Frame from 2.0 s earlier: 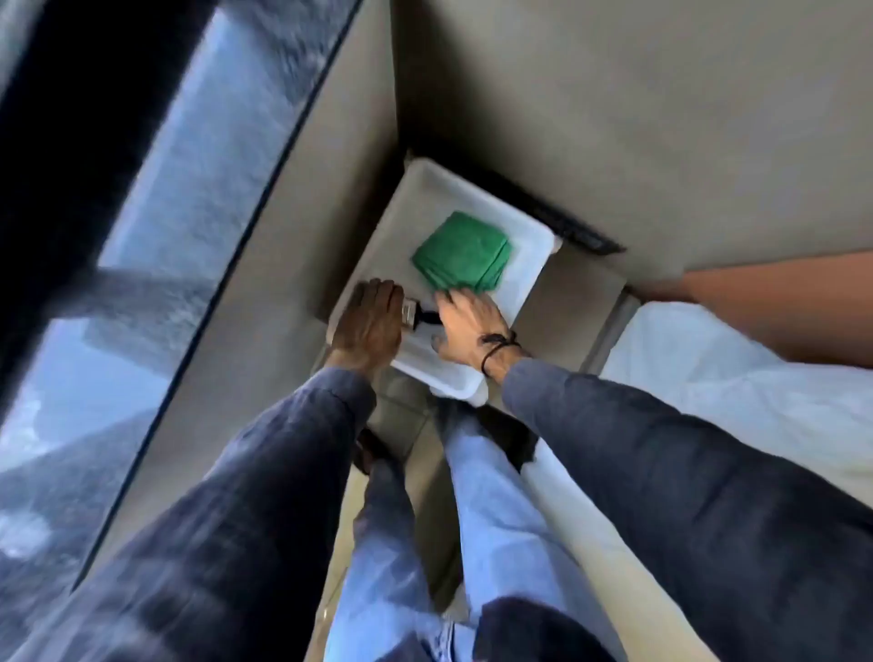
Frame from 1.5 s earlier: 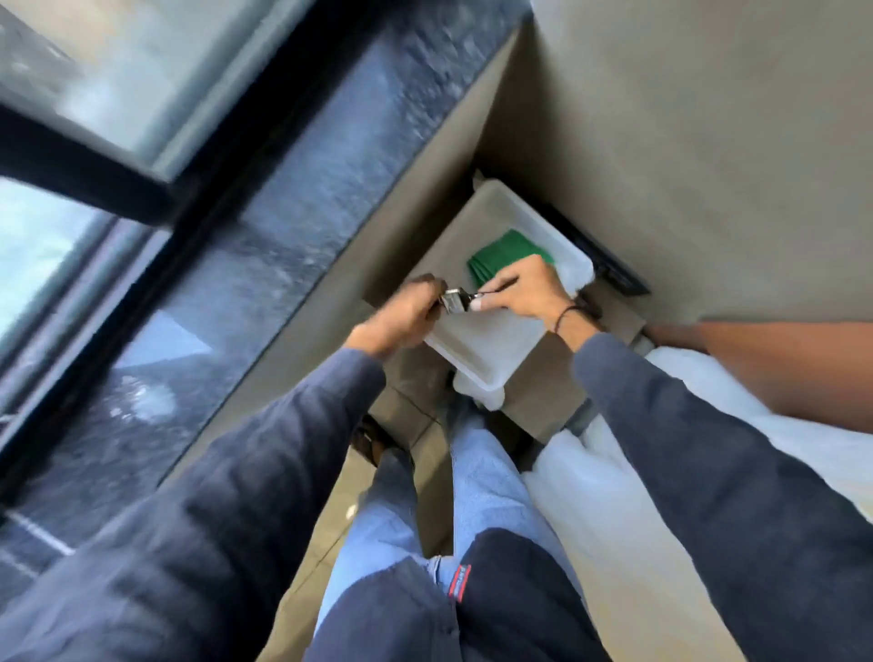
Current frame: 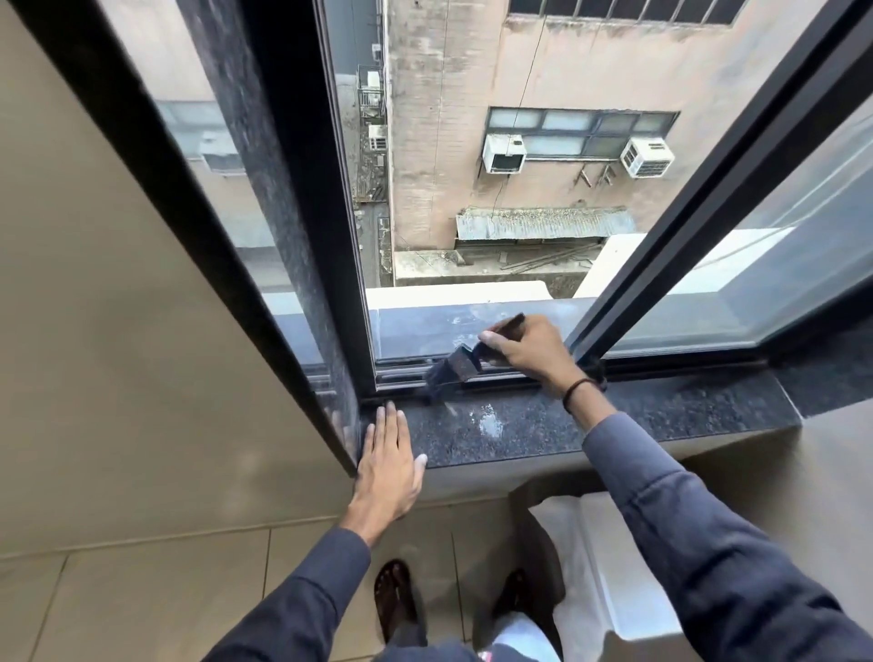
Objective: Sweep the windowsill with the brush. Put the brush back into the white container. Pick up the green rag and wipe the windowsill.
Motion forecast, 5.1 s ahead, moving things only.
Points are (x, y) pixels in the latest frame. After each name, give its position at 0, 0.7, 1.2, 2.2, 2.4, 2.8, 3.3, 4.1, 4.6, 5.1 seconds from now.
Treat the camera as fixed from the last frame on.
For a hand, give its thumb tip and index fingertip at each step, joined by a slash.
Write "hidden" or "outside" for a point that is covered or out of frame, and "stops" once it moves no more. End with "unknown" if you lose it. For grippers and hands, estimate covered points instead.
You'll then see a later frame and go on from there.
black paintbrush with metal band: (467, 360) (499, 350) (513, 353) (678, 394) stops
folded green rag: (673, 556) (673, 556) (673, 556) (673, 556) (673, 556) (676, 559) (673, 515) (405, 379) (513, 362) (481, 378)
left hand: (425, 452)/(396, 409) (424, 453)/(396, 410) (427, 440)/(405, 403) (681, 389)/(670, 376) (730, 465)/(729, 463) (670, 541)/(662, 522) (668, 503)/(667, 498) (425, 464)/(390, 428) (443, 481)/(388, 422) (438, 496)/(390, 425)
right hand: (488, 333)/(491, 338) (503, 331)/(505, 325) (535, 327)/(540, 330) (740, 393)/(740, 412) (775, 459)/(769, 487) (685, 565)/(700, 573) (694, 518)/(675, 512) (411, 391)/(391, 365) (514, 384)/(502, 354) (496, 401)/(467, 370)

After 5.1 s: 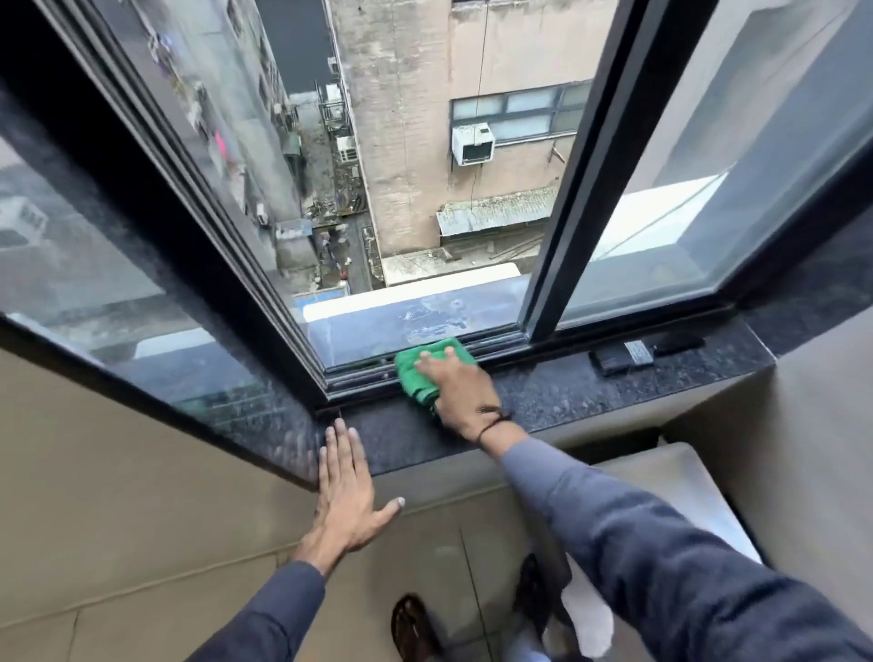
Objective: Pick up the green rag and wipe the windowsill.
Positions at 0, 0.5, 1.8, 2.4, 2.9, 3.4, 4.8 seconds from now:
folded green rag: (434, 370) (464, 399) (535, 377) (451, 471) (452, 412) (466, 415) (517, 451)
left hand: (405, 497)/(346, 432) (406, 508)/(347, 431) (401, 523)/(348, 430) (414, 511)/(349, 426) (424, 391)/(424, 411) (479, 447)/(460, 400) (512, 490)/(527, 442)
right hand: (449, 391)/(417, 364) (455, 431)/(449, 386) (545, 403)/(541, 363) (467, 462)/(457, 449) (535, 384)/(539, 373) (555, 411)/(546, 379) (560, 419)/(547, 382)

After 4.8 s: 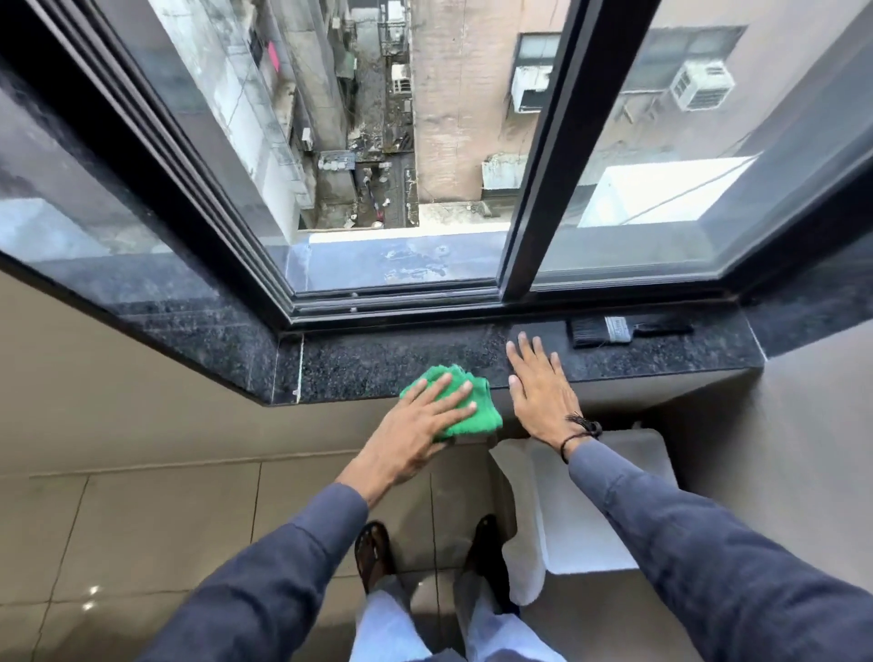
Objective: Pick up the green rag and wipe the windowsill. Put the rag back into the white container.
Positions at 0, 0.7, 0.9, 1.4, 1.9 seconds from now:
black paintbrush with metal band: (621, 329) (621, 329) (621, 329) (622, 329) (643, 425)
folded green rag: (453, 401) (652, 492) (662, 488) (710, 464) (710, 464)
left hand: (451, 440)/(474, 396) (627, 484)/(622, 469) (631, 482)/(634, 473) (620, 345)/(629, 311) (645, 415)/(650, 409)
right hand: (517, 381)/(512, 343) (645, 492)/(657, 499) (659, 505)/(671, 501) (663, 336)/(664, 309) (681, 446)/(681, 441)

